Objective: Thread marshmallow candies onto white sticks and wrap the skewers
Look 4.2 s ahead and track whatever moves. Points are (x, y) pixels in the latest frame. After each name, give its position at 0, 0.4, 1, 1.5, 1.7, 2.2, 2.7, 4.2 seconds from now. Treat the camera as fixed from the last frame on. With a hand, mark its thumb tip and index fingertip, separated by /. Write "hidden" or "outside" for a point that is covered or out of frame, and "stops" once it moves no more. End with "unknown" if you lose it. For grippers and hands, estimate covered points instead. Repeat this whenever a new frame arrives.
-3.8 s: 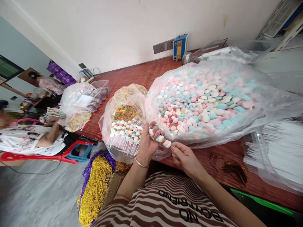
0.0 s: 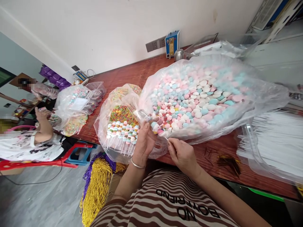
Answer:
marshmallow candy skewer: (157, 129) (156, 131) (160, 130) (162, 126) (163, 127) (152, 136) (157, 137) (163, 127)
clear printed candy wrapper: (149, 122) (150, 125) (155, 123) (155, 119) (155, 120) (146, 131) (150, 131) (159, 120)
left hand: (150, 122)/(151, 119) (154, 118)/(154, 122) (152, 122)/(156, 121) (161, 131)/(160, 133) (162, 133)/(161, 135) (140, 121)/(148, 118) (146, 116)/(152, 122) (164, 132)/(162, 136)
right hand: (168, 143)/(167, 145) (167, 144)/(162, 149) (172, 138)/(165, 141) (172, 143)/(168, 136) (172, 142)/(169, 137) (167, 145)/(161, 150) (167, 150)/(162, 146) (170, 141)/(168, 144)

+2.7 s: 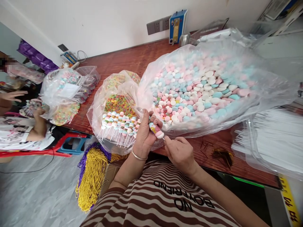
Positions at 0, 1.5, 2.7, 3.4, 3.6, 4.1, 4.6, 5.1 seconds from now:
marshmallow candy skewer: (156, 129) (163, 120) (156, 127) (163, 127) (163, 121) (171, 122) (183, 131) (175, 138)
clear printed candy wrapper: (150, 123) (159, 112) (148, 119) (157, 119) (159, 116) (169, 118) (181, 127) (175, 135)
left hand: (145, 107)/(151, 113) (164, 124)/(162, 128) (151, 108)/(154, 109) (171, 121)/(171, 119) (174, 123)/(179, 128) (177, 133)/(177, 126) (190, 143)/(191, 140) (180, 149)/(177, 150)
right hand: (166, 143)/(161, 139) (170, 134)/(167, 137) (168, 139)/(164, 137) (168, 135)/(167, 142) (169, 134)/(166, 138) (178, 138)/(174, 143) (194, 145)/(190, 150) (190, 159)/(186, 163)

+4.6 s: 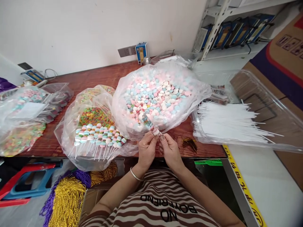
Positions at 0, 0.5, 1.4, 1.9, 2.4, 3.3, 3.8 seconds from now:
marshmallow candy skewer: (153, 128) (147, 135) (165, 138) (157, 132) (156, 134) (163, 133) (160, 130)
clear printed candy wrapper: (151, 125) (147, 133) (166, 134) (158, 129) (157, 131) (166, 132) (162, 127)
gold twist tie: hidden hidden (169, 149) (164, 149) (160, 145) (154, 136) (155, 138)
left hand: (159, 136)/(161, 134) (152, 143)/(151, 145) (165, 147)/(166, 150) (160, 142)/(161, 143) (156, 142)/(157, 143) (153, 142)/(154, 136) (156, 138)/(155, 140)
right hand: (161, 137)/(161, 143) (164, 152)/(163, 158) (171, 152)/(168, 150) (168, 154)/(163, 152) (166, 142)/(162, 149) (158, 142)/(159, 150) (158, 140)/(158, 145)

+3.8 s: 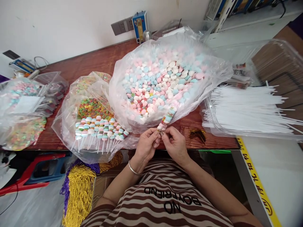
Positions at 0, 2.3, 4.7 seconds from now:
marshmallow candy skewer: (165, 122) (134, 180) hidden
clear printed candy wrapper: (167, 119) (134, 186) hidden
left hand: (161, 131)/(159, 133) (93, 165)/(147, 171) (164, 144)/(165, 144)
right hand: (163, 132)/(163, 138) (139, 156)/(140, 159) (266, 37)/(250, 54)

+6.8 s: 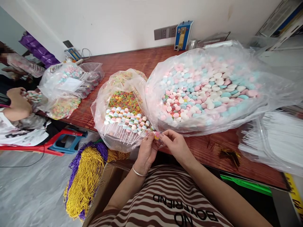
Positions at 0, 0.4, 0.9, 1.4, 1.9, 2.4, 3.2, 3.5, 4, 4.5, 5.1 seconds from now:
clear printed candy wrapper: (151, 135) (150, 134) (145, 137) (105, 148) (128, 133) (155, 126) (162, 127) (167, 127) (181, 126) (186, 127) (186, 127)
marshmallow candy skewer: hidden hidden hidden (134, 125) (157, 135) (174, 144) (188, 148) (191, 149) (210, 148) (216, 147) (211, 147)
left hand: (153, 132)/(154, 134) (148, 128)/(151, 133) (143, 135)/(142, 139) (96, 146)/(104, 148) (122, 127)/(128, 134) (154, 122)/(155, 129) (168, 127)/(161, 131) (170, 125)/(164, 131) (192, 126)/(179, 130) (195, 124)/(181, 128) (191, 124)/(179, 129)
right hand: (158, 134)/(160, 140) (158, 135)/(160, 140) (154, 134)/(152, 134) (131, 136)/(130, 139) (167, 154)/(163, 151) (190, 163)/(183, 162) (212, 165)/(206, 161) (213, 163)/(205, 166) (233, 170)/(229, 166) (243, 166)/(230, 171) (236, 166)/(224, 172)

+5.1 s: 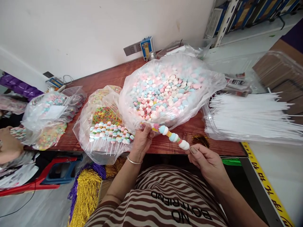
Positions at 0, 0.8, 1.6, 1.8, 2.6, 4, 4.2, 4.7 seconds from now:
right hand: (191, 148)/(188, 156) (197, 150)/(194, 152) (194, 151)/(191, 150) (193, 153)/(190, 151) (192, 149)/(189, 155) (194, 149)/(190, 157) (193, 150)/(190, 158) (194, 151)/(191, 152)

